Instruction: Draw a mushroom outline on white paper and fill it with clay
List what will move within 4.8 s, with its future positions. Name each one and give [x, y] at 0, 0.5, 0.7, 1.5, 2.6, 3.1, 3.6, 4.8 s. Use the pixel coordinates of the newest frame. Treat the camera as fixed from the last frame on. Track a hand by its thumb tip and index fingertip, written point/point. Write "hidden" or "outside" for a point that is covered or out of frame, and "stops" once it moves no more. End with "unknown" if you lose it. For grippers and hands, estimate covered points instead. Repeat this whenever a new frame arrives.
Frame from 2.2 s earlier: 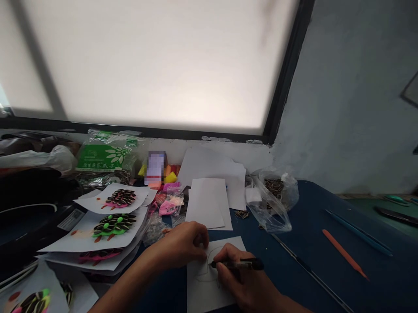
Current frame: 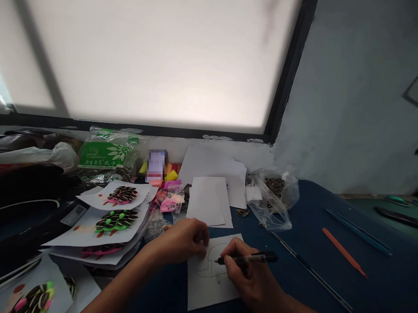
black pen: [247, 258] [253, 262] [262, 253] [265, 265] [263, 261] [269, 258] [274, 256] [274, 256]
white paper with outline drawing: [216, 271] [217, 272] [219, 269] [226, 281] [229, 275] stops
left hand: [200, 253]/[206, 249] [193, 247]/[196, 242] [194, 247]/[196, 242] [200, 255]/[203, 252] [204, 240]/[204, 246] [208, 233]/[211, 218] [206, 233]/[212, 219] [198, 222]/[205, 215]
right hand: [221, 255]/[225, 265] [231, 243]/[219, 236] [242, 239]/[230, 233] [269, 259]/[245, 253] [269, 265]/[256, 261] [269, 252]/[251, 249] [233, 214]/[229, 202] [217, 199]/[218, 196]

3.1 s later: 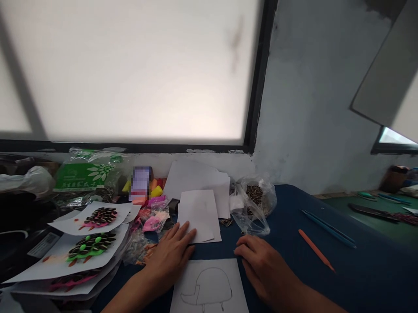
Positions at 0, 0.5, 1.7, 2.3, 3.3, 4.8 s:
small stack of blank white paper: [199, 216] [197, 214] [192, 209] [192, 213] stops
left hand: [192, 246]/[195, 231] [190, 247]/[196, 231] [182, 236]/[189, 228] [182, 235]/[189, 227] [189, 270]/[196, 277] unknown
right hand: [248, 257]/[232, 257] [216, 224]/[212, 213] [201, 210]/[202, 207] [223, 211]/[224, 210] [242, 219]/[239, 217] [238, 211]/[239, 205]

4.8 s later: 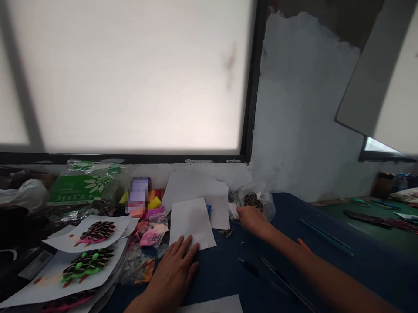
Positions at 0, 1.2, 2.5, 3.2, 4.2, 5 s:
white paper with outline drawing: [212, 306] [212, 306] [212, 306] [212, 306] [212, 306] outside
right hand: [237, 221]/[238, 214] [269, 254]/[269, 263] [260, 277]/[260, 285] [254, 291]/[251, 300] [254, 291]/[250, 300] outside

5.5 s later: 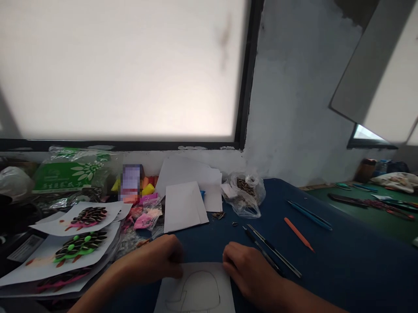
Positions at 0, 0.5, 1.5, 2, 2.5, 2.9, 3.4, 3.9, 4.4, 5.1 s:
white paper with outline drawing: [197, 290] [197, 278] [195, 271] stops
pink clay in clear wrapper: [145, 222] [145, 222] [145, 222] [145, 222] [145, 222] [145, 222] [146, 218] [165, 211] [182, 220] [181, 224]
left hand: [175, 274]/[171, 274] [174, 254]/[174, 247] [187, 236]/[193, 246] [188, 238]/[193, 247] [186, 238]/[188, 243] [182, 247]/[190, 248] [161, 229]/[163, 222] [164, 202]/[168, 197] [189, 225]/[182, 226] [182, 217]/[177, 219]
right hand: [228, 262]/[226, 270] [222, 250]/[220, 248] [233, 238]/[229, 245] [237, 240]/[229, 247] [222, 244]/[222, 251] [222, 246]/[218, 248] [178, 225]/[173, 226] [178, 213]/[174, 202] [184, 215]/[189, 220] [188, 214]/[190, 222]

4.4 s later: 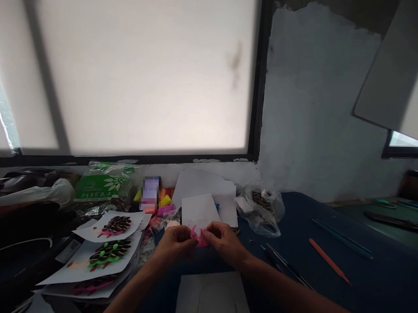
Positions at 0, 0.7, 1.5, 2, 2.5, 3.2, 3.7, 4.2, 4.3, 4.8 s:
small stack of blank white paper: [200, 217] [200, 217] [200, 217] [200, 217] [200, 217] [210, 216] [209, 222] stops
pink clay in clear wrapper: [199, 237] [197, 240] [196, 244] [197, 239] [199, 243] [193, 228] [197, 221] [197, 226] [196, 227] hidden
left hand: [205, 241]/[197, 242] [197, 233]/[192, 234] [198, 236]/[195, 237] [201, 234]/[197, 233] [199, 229]/[197, 239] [203, 258]/[210, 240] [189, 244]/[196, 238] [182, 243]/[181, 245] [186, 246]/[183, 242] [179, 223]/[186, 220]
right hand: [200, 230]/[205, 236] [204, 230]/[206, 238] [201, 241]/[203, 245] [208, 235]/[212, 240] [205, 235]/[207, 240] [198, 220]/[196, 225] [200, 211]/[202, 206] [201, 226]/[201, 221] [204, 227]/[199, 221] [190, 227]/[186, 232]

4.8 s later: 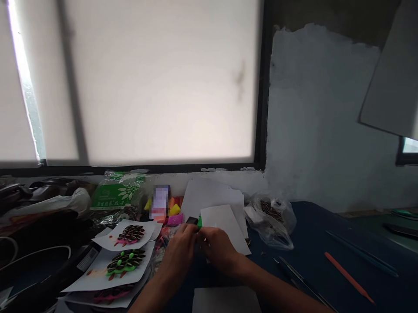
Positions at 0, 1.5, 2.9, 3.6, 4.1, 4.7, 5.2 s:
peach clay in clear wrapper: hidden [177, 241] [179, 245] [168, 255] [167, 251] stops
left hand: [190, 232]/[196, 230] [196, 260]/[204, 246] [202, 259]/[209, 247] [203, 260]/[201, 246] [197, 255]/[204, 240] [207, 262]/[214, 245] [203, 261]/[203, 244]
right hand: [200, 237]/[196, 242] [178, 230]/[179, 222] [185, 227]/[187, 223] [201, 237]/[202, 230] [204, 236]/[205, 229] [189, 237]/[191, 232] [188, 233]/[188, 227]

